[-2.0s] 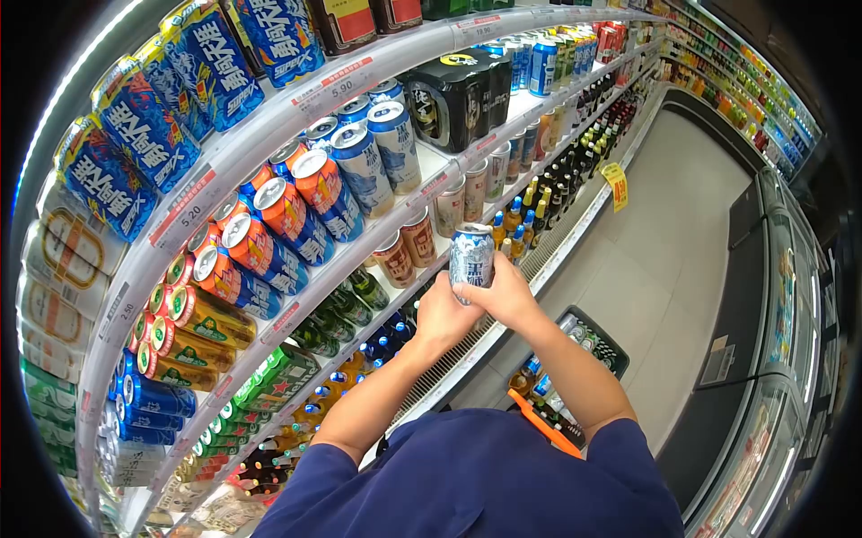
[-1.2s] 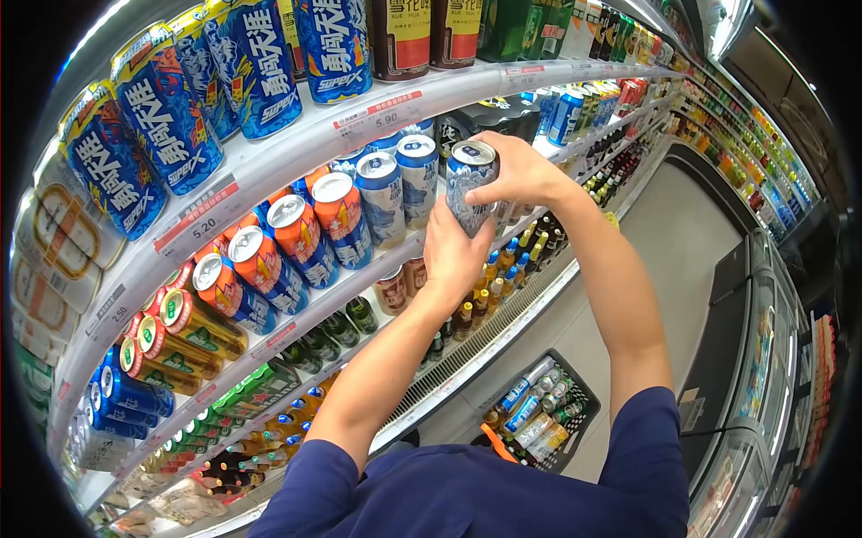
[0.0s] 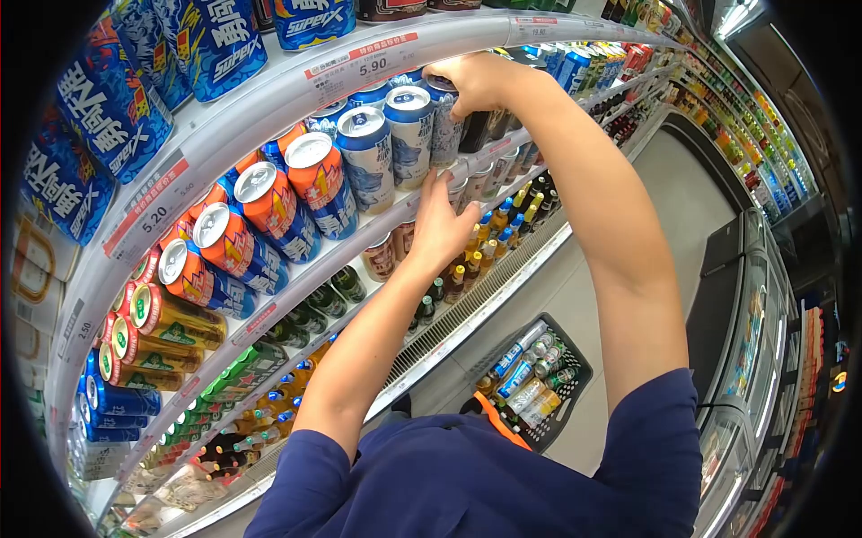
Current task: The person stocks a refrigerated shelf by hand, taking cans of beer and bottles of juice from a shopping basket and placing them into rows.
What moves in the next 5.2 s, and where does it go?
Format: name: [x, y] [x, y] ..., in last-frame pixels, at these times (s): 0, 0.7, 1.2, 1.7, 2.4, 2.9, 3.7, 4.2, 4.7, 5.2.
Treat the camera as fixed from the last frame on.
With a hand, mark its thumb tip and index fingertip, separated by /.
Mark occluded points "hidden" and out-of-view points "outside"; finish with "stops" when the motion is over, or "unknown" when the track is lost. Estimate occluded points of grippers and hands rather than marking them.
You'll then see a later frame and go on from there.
left hand: [474, 204]/[444, 173] [472, 208]/[443, 177] [465, 214]/[436, 184] [460, 216]/[435, 184] [457, 217]/[433, 181] [457, 219]/[434, 181] [475, 203]/[445, 165] stops
right hand: [458, 116]/[428, 73] [458, 96]/[431, 68] [439, 107]/[439, 78] [438, 101]/[442, 72] [452, 112]/[441, 72] [448, 108]/[433, 68] [453, 112]/[436, 72] [462, 108]/[426, 77] [460, 119]/[425, 80] [452, 119]/[421, 77]

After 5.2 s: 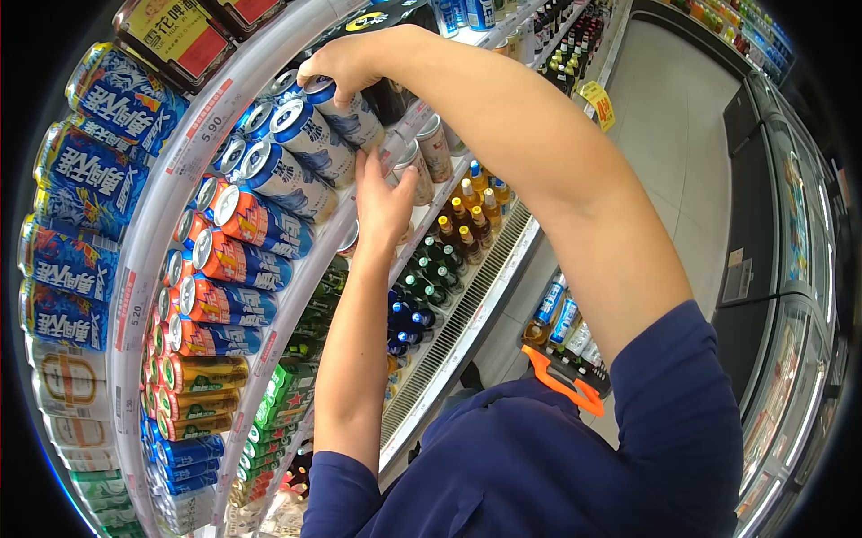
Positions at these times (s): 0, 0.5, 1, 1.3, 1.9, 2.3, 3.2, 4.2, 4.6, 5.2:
tall blue beer can: [564, 321] [564, 321] [564, 321] [564, 321] [564, 321] [564, 321] [564, 321] [564, 321] [564, 321] [587, 239]
gray shopping basket with orange handle: [572, 332] [572, 332] [592, 308] [605, 317] [605, 300] [613, 279] [631, 223] [629, 177] [634, 170] [620, 201]
left hand: [411, 169]/[373, 147] [417, 174]/[379, 150] [543, 370]/[555, 340] [553, 402]/[554, 388] [566, 378]/[562, 372] [583, 355]/[579, 347] [616, 264]/[611, 263] [629, 200]/[625, 203] [648, 191]/[632, 194] [632, 187]/[621, 191]
right hand: [344, 106]/[301, 86] [356, 111]/[312, 89] [572, 393]/[584, 365] [577, 407]/[580, 405] [587, 392]/[593, 394] [603, 365]/[610, 367] [640, 277]/[643, 280] [650, 215]/[654, 218] [650, 203]/[653, 211] [598, 201]/[604, 211]

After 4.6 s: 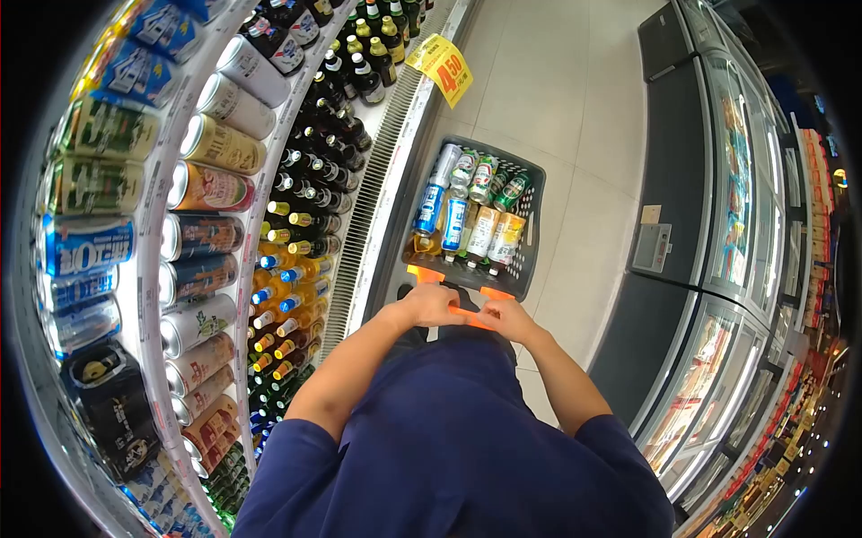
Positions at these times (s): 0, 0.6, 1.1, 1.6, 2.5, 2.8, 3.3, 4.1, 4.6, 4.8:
tall blue beer can: [454, 223] [455, 218] [470, 231] [418, 258] [194, 367] [178, 359] [127, 350] [104, 316] [82, 296] [80, 293]
left hand: [467, 322]/[450, 309] [464, 263]/[451, 264] [466, 271]/[451, 271] [405, 309]/[380, 264] [234, 410]/[214, 373] [216, 390]/[196, 376] [160, 391]/[143, 370] [132, 352]/[118, 325] [110, 308]/[94, 312] [112, 304]/[94, 308]
right hand: [477, 320]/[486, 320] [438, 237]/[451, 242] [478, 241]/[489, 237] [446, 269]/[433, 227] [150, 368]/[153, 333] [153, 385]/[143, 335] [145, 390]/[132, 349] [146, 360]/[131, 317] [272, 359]/[260, 332] [277, 346]/[267, 320]

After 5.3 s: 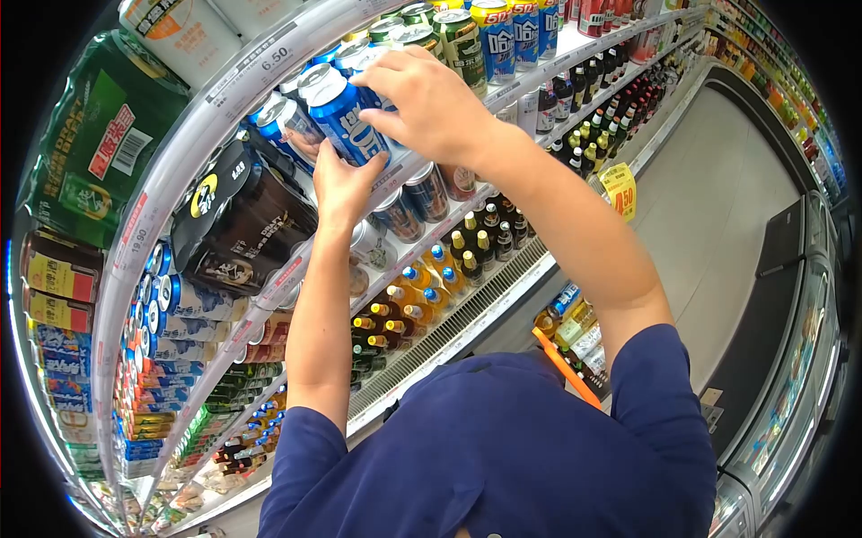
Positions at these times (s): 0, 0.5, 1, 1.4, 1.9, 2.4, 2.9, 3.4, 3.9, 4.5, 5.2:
tall blue beer can: [566, 299] [566, 299] [566, 299] [566, 299] [567, 295] [583, 312] [493, 289] [296, 179] [292, 171] [302, 163] [313, 161]
left hand: [385, 153]/[350, 140] [384, 157]/[347, 141] [455, 284]/[452, 275] [494, 332]/[500, 322] [514, 365]/[515, 355] [510, 350]/[511, 338] [486, 329]/[466, 276] [361, 246]/[310, 220] [356, 223]/[314, 201] [363, 219]/[321, 198] [367, 218]/[324, 199]
right hand: [367, 111]/[360, 78] [333, 122]/[341, 92] [524, 247]/[525, 239] [596, 357]/[599, 356] [555, 299]/[558, 307] [583, 323]/[591, 321] [505, 306]/[488, 251] [306, 188]/[251, 136] [295, 176]/[255, 138] [298, 166]/[263, 129] [296, 154]/[282, 123]

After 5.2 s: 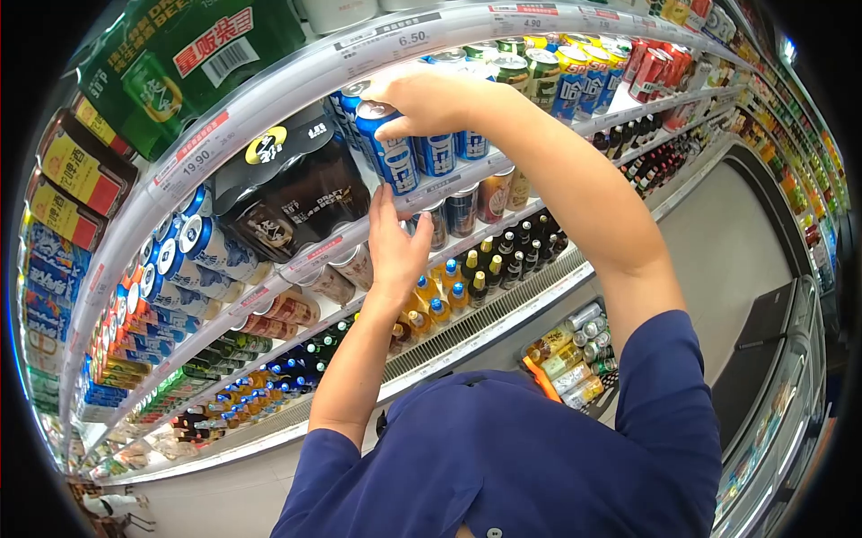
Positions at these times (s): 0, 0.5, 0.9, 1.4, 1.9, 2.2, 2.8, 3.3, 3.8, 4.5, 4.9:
gray shopping basket with orange handle: [575, 360] [575, 360] [582, 361] [582, 362] [588, 361] [601, 354] [626, 337] [650, 325] [664, 314] [675, 302] [660, 312]
left hand: [424, 215]/[384, 186] [459, 273]/[445, 241] [527, 385]/[542, 368] [555, 408]/[556, 401] [568, 396]/[565, 389] [584, 382]/[581, 374] [619, 350]/[617, 343] [654, 332]/[649, 327] [676, 320]/[671, 317] [699, 315]/[690, 310] [695, 295]/[686, 297]
right hand: [383, 135]/[373, 101] [466, 189]/[464, 161] [552, 422]/[564, 410] [560, 423]/[565, 428] [578, 414]/[581, 420] [591, 402]/[593, 406] [625, 371]/[628, 375] [660, 351]/[662, 355] [678, 340]/[681, 344] [695, 327]/[699, 335] [680, 300]/[678, 311]

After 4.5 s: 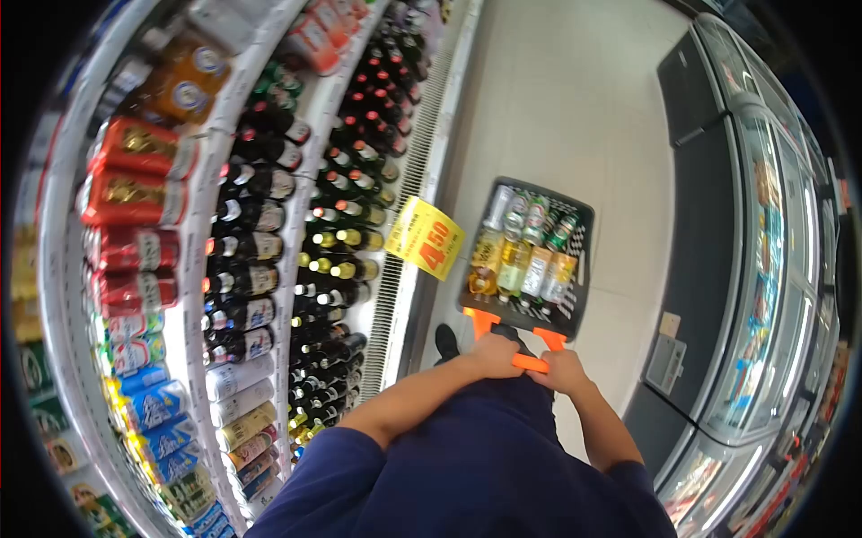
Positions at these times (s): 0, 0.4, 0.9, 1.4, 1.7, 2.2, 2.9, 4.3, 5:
green and white beer can with red logo: [516, 215] [516, 215] [515, 218] [535, 283] [542, 274] [444, 272] [209, 325] [151, 341] [152, 335]
left hand: [520, 369]/[507, 358] [517, 309]/[505, 316] [516, 285]/[505, 288] [529, 271]/[533, 238] [558, 301]/[544, 266] [435, 357]/[424, 311] [214, 409]/[198, 383] [200, 396]/[172, 391] [203, 388]/[174, 385]
right hand: [530, 372]/[548, 369] [527, 265]/[538, 268] [507, 208]/[520, 223] [557, 272]/[565, 251] [582, 255]/[577, 219] [413, 276]/[393, 243] [152, 405]/[137, 364] [145, 398]/[124, 364] [171, 379]/[148, 352]

